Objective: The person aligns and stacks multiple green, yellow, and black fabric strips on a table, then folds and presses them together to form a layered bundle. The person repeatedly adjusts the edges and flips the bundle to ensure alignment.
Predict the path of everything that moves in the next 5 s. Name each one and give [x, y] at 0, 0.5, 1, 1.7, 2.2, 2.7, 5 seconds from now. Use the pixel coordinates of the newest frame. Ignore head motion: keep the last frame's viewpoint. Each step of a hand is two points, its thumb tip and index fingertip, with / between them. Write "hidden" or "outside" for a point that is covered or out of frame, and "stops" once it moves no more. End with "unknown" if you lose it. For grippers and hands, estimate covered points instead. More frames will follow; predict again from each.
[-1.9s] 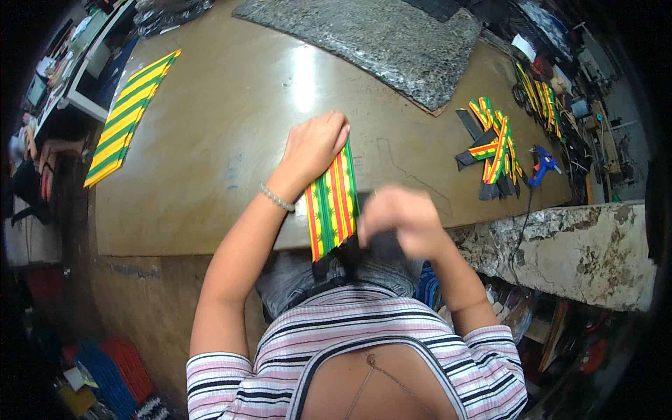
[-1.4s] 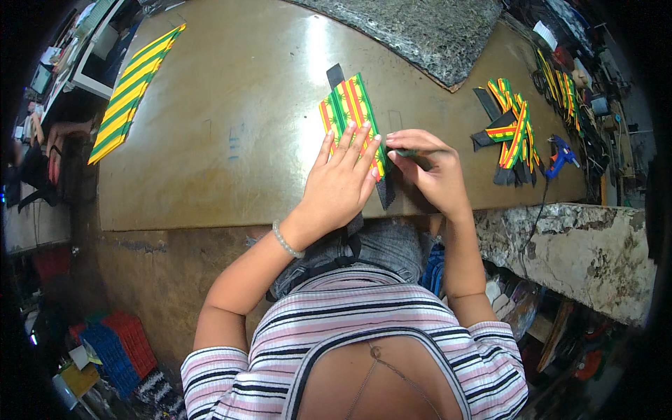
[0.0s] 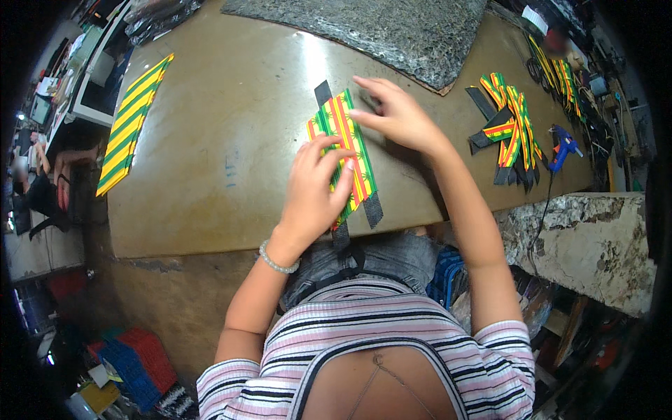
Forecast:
red, yellow and green leaf-print fabric piece: [344, 157] [330, 200] [331, 197] [340, 188] [339, 197] [327, 178] [364, 137]
leaf-print strip with black backing: hidden hidden hidden hidden hidden [371, 248] [500, 106]
left hand: [350, 168]/[347, 153] [338, 160]/[308, 109] [339, 143]/[338, 138] [345, 125]/[345, 132] [344, 128]/[345, 134] [336, 106]/[328, 115] [368, 165]/[374, 160]
right hand: [355, 119]/[354, 81] [350, 127]/[347, 109] [351, 142]/[358, 138] [351, 120]/[347, 123] [350, 143]/[349, 134] [383, 256]/[375, 251] [460, 118]/[430, 105]

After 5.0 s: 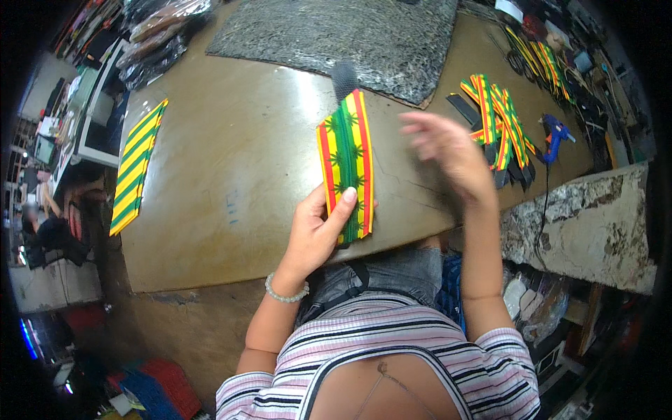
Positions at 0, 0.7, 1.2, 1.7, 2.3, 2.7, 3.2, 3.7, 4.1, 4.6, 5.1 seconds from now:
red, yellow and green leaf-print fabric piece: [346, 166] [331, 213] [330, 219] [284, 199] [271, 169] [270, 167] [314, 209] [318, 185] [317, 209] hidden hidden
leaf-print strip with black backing: hidden hidden hidden [341, 309] [364, 207] [390, 225] [329, 196] [322, 180] [320, 199] hidden hidden
gray board with black strips: [341, 40] [341, 40] [341, 40] [341, 40] [341, 40] [341, 40] [341, 40] [341, 40] [341, 40] [341, 40] [324, 11]
yellow and green striped fabric stack: [134, 168] [134, 168] [134, 168] [134, 168] [134, 168] [134, 168] [134, 168] [134, 168] [149, 169] [182, 190] [145, 204]
left hand: [352, 192]/[359, 186] [326, 176]/[326, 163] [321, 174]/[322, 170] [266, 141]/[261, 148] [305, 205]/[292, 175] [297, 200]/[284, 171] [293, 187]/[299, 186] [193, 145]/[181, 144] [169, 191]/[156, 185] [166, 208]/[146, 206] [177, 195]/[158, 187]
right hand: [435, 132]/[408, 123] [337, 167]/[337, 168] [330, 174]/[326, 162] [380, 362]/[354, 366] [320, 216]/[317, 204] [341, 228]/[331, 217] [371, 236]/[351, 211] [329, 225]/[333, 193] [343, 228]/[348, 208] [452, 62]/[471, 65] [437, 22]/[429, 30]

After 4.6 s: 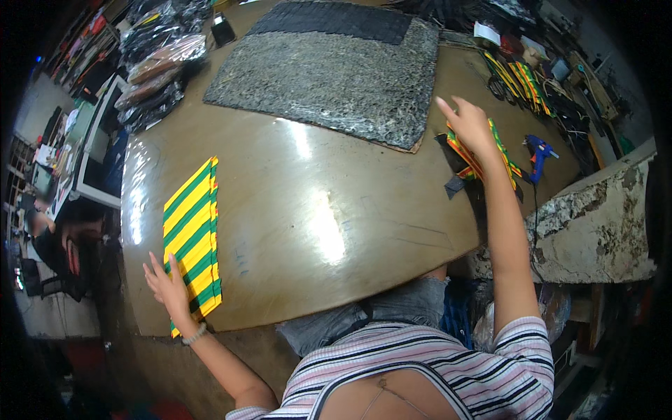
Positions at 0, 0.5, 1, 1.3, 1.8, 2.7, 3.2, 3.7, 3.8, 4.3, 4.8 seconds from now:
gray board with black strips: [328, 71] [323, 63] [326, 118] [320, 141] [293, 87] [306, 82] stops
yellow and green striped fabric stack: [192, 241] [175, 265] [175, 265] [175, 265] [175, 265] [195, 254] [179, 273] [173, 275] [193, 260] [216, 261] [223, 263]
left hand: [173, 256]/[153, 253] [186, 245]/[166, 236] [247, 174]/[267, 162] [208, 205]/[235, 187] [117, 144]/[153, 94] [216, 282]/[194, 266] [161, 318]/[145, 325] [143, 333]/[143, 334] [136, 327]/[137, 326] [151, 277]/[152, 260] [217, 270]/[202, 250]
right hand: [438, 102]/[456, 100] [421, 62]/[414, 70] [411, 184]/[422, 198] [445, 47]/[452, 64] [449, 172]/[448, 166] [308, 207]/[305, 214] [196, 213]/[197, 198] [197, 229]/[183, 217] [236, 200]/[229, 191] [247, 224]/[240, 184] [210, 218]/[203, 217]

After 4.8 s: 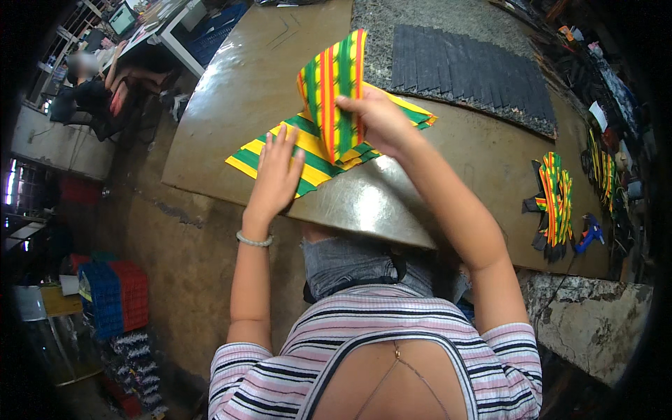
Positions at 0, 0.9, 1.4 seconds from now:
left hand: [300, 148]/[294, 124] [309, 151]/[300, 132] [331, 157]/[323, 141]
right hand: [335, 95]/[324, 92] [365, 124]/[359, 154] [293, 87]/[284, 70]

